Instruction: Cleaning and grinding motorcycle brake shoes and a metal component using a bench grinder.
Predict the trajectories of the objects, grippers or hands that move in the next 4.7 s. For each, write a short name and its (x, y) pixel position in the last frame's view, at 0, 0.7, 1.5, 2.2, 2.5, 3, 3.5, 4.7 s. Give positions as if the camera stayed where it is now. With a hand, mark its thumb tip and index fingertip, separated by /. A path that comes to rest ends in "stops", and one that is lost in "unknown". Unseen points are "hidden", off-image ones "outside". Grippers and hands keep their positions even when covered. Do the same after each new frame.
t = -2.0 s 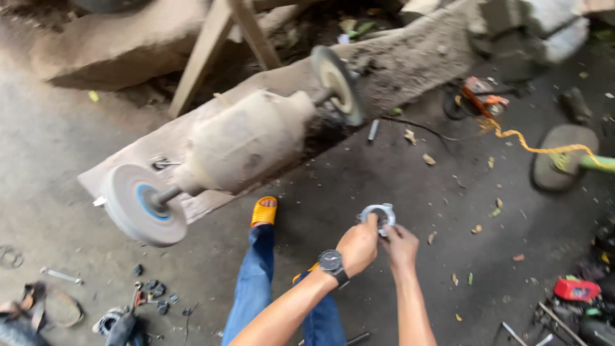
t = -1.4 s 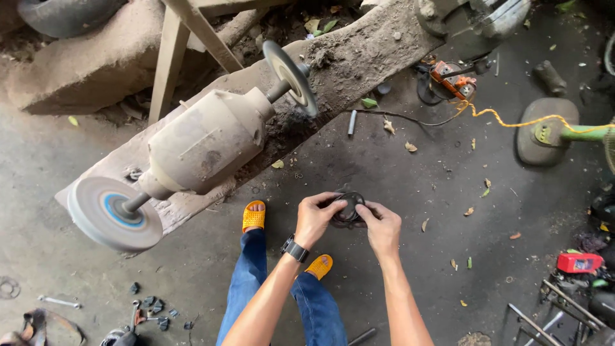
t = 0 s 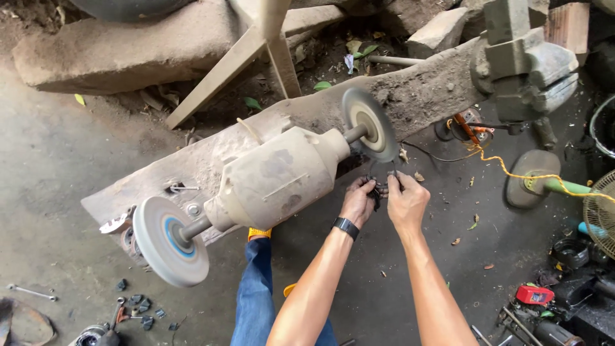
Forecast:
thin plain metal ring: (381, 173) (388, 177) (374, 195) (388, 168) (371, 179) (391, 174) (392, 165) (386, 166)
bunch of dark metal parts: (375, 195) (372, 198) (355, 209) (381, 190) (363, 203) (376, 196) (386, 189) (384, 188)
left hand: (373, 180)/(375, 177) (373, 181)/(375, 182) (360, 193)/(362, 191) (379, 172)/(380, 172) (361, 186)/(362, 185) (378, 177)/(379, 179) (383, 171)/(386, 172) (379, 174)/(379, 172)
right hand: (393, 177)/(394, 171) (397, 188)/(395, 183) (389, 195)/(387, 191) (399, 172)/(396, 169) (382, 182)/(381, 181) (396, 185)/(395, 179) (400, 171)/(402, 166) (397, 172)/(397, 164)

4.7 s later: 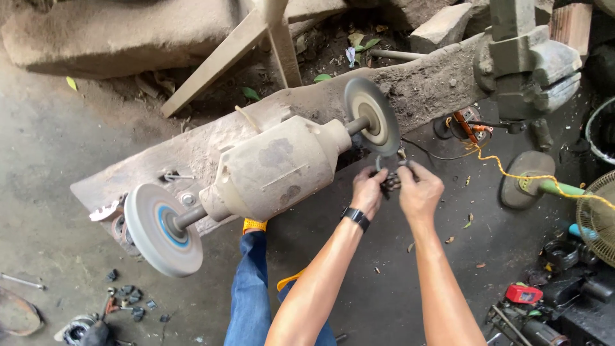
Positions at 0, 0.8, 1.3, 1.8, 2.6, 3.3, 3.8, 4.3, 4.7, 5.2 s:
thin plain metal ring: (390, 162) (395, 168) (385, 164) (371, 181) (374, 182) (389, 172) (373, 172) (384, 176) (385, 165) (378, 176)
bunch of dark metal parts: (387, 185) (378, 190) (373, 189) (360, 203) (360, 200) (371, 194) (367, 198) (364, 197) (376, 187) (359, 197)
left hand: (382, 170)/(383, 168) (379, 173)/(380, 173) (375, 169)/(377, 168) (361, 186)/(361, 183) (362, 188)/(360, 187) (376, 175)/(377, 177) (363, 182)/(365, 180) (369, 182)/(372, 182) (374, 174)/(376, 171) (367, 183)/(368, 184)
right hand: (403, 168)/(402, 161) (401, 176)/(398, 172) (395, 169)/(393, 165) (383, 182)/(382, 179) (389, 184)/(387, 180) (398, 180)/(393, 178) (385, 176)/(385, 171) (396, 186)/(393, 181) (397, 165)/(396, 161) (399, 178)/(394, 173)

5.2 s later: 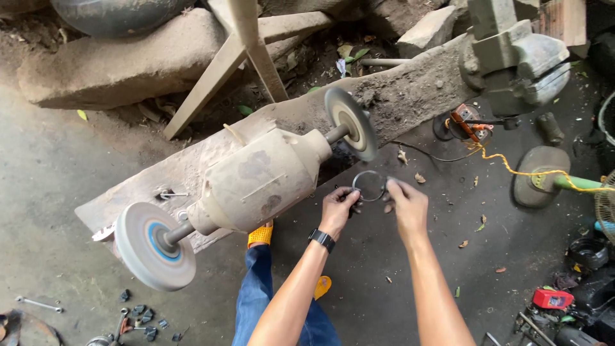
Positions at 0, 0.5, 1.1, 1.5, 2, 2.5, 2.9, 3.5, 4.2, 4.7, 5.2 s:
thin plain metal ring: (369, 185) (371, 174) (377, 180) (365, 174) (376, 180) (366, 200) hidden hidden hidden hidden hidden
metal ring with three bolt lugs: hidden hidden hidden hidden hidden hidden (389, 266) (389, 269) (371, 200) (375, 175) (365, 200)
bunch of dark metal parts: (353, 208) (368, 199) (361, 205) (361, 200) (361, 204) (371, 240) (379, 270) (378, 275) (348, 218) (373, 197) (344, 215)
left hand: (359, 193)/(361, 194) (365, 182)/(367, 182) (367, 186)/(368, 185) (359, 180)/(361, 180) (365, 188)/(366, 187) (334, 216)/(332, 199) (383, 264)/(381, 257) (374, 265)/(375, 258) (357, 201)/(360, 201) (369, 180)/(372, 177) (352, 201)/(354, 199)
right hand: (388, 186)/(384, 182) (381, 174)/(380, 168) (387, 189)/(387, 183) (376, 172)/(375, 170) (388, 187)/(386, 182) (377, 204)/(377, 201) (395, 262)/(389, 256) (403, 275)/(399, 270) (384, 216)/(385, 210) (384, 177)/(387, 176) (385, 198)/(380, 197)

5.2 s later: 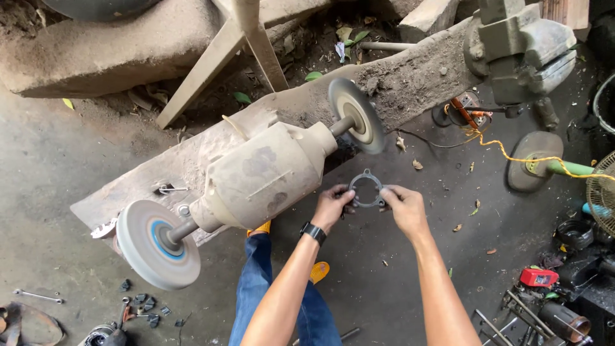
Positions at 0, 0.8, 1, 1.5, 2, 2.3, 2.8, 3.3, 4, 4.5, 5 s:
metal ring with three bolt lugs: (365, 189) (384, 166) (387, 162) (373, 178) (375, 161) (380, 163) (381, 169) (386, 156) (377, 169) (375, 164) (373, 196)
bunch of dark metal parts: (344, 205) (377, 191) (381, 186) (357, 200) (373, 187) (377, 189) (364, 192) (376, 182) (359, 193) (374, 188) (349, 212)
left hand: (352, 190)/(354, 188) (371, 173)/(371, 170) (376, 171)/(377, 170) (364, 182)/(366, 183) (367, 169)/(372, 168) (370, 174)/(373, 175) (370, 173)/(373, 175) (375, 165)/(379, 164) (363, 174)/(365, 172) (367, 174)/(368, 171) (353, 194)/(355, 189)
right hand: (386, 188)/(381, 186) (389, 172)/(390, 170) (393, 171)/(391, 169) (389, 181)/(388, 176) (383, 165)/(386, 161) (388, 172)/(388, 165) (390, 177)/(391, 170) (393, 164)/(393, 158) (388, 179)/(387, 172) (383, 167)/(386, 162) (385, 191)/(381, 188)

